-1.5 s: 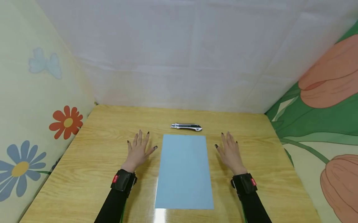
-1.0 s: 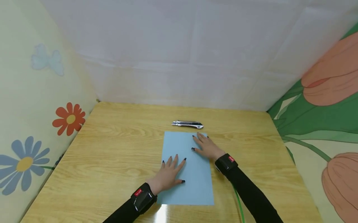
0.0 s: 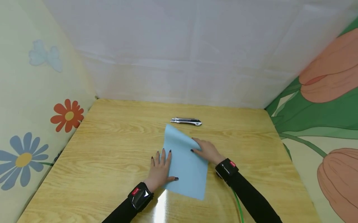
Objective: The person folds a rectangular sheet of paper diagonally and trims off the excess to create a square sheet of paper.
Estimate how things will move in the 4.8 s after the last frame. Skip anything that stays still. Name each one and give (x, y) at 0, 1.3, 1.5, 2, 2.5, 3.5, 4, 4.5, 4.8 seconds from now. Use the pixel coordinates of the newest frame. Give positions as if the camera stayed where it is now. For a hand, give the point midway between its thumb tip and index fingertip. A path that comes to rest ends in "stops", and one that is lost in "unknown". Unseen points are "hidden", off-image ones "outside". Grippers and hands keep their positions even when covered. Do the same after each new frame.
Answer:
light blue sheet of paper: (184, 164) (175, 161) (175, 161) (177, 160) (181, 157) (177, 152) (177, 154) stops
left hand: (168, 167) (145, 145) (145, 143) (153, 138) (169, 166) (171, 166) (174, 172) (165, 163) (164, 162)
right hand: (188, 145) (202, 153) (203, 158) (203, 172) (201, 169) (211, 145) (184, 159) (177, 156) (175, 158)

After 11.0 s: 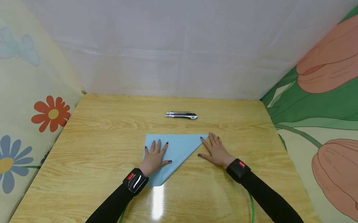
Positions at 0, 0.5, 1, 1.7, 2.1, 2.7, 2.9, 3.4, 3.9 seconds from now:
right hand: (196, 147) (175, 164) (175, 167) (195, 149) (179, 168) (161, 194) (161, 196) (178, 172) (197, 147)

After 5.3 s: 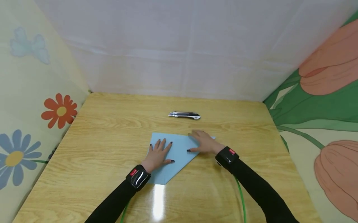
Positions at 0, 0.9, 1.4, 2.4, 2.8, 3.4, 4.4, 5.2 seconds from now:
light blue sheet of paper: (175, 152) (173, 149) (175, 131) (177, 143) (179, 143) (181, 145) (179, 149) (180, 149)
left hand: (166, 153) (153, 141) unknown
right hand: (185, 143) (182, 155) (183, 144) (189, 142) (193, 143) (197, 140) stops

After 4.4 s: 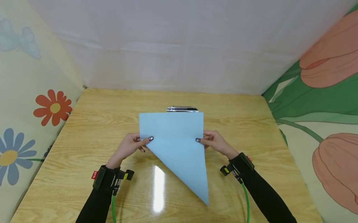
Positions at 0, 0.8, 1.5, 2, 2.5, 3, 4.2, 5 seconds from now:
light blue sheet of paper: (177, 145) (178, 146) (185, 159) (182, 162) (182, 159) (178, 152) (176, 145) (173, 148)
left hand: (144, 141) (144, 140) (139, 138) (170, 155) (167, 153) (161, 147) (162, 145) (161, 135)
right hand: (194, 139) (193, 137) (197, 141) (182, 142) (183, 136) (187, 147) (186, 137) (185, 143)

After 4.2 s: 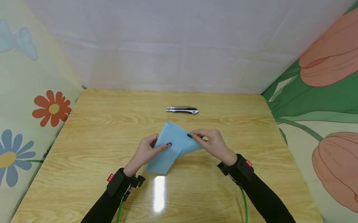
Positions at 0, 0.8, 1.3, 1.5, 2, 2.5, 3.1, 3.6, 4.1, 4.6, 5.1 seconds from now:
light blue sheet of paper: (176, 145) (173, 149) (173, 148) (175, 145) (176, 144) (174, 147) (174, 145) (175, 146) (174, 153) stops
left hand: (161, 145) (161, 135) (162, 139) (164, 141) (163, 141) (164, 145) (163, 146) (166, 145) (163, 134) (165, 132) (164, 132)
right hand: (186, 137) (185, 143) (186, 144) (187, 144) (188, 144) (187, 142) (188, 143) (185, 143) (188, 145) (188, 145) (187, 142)

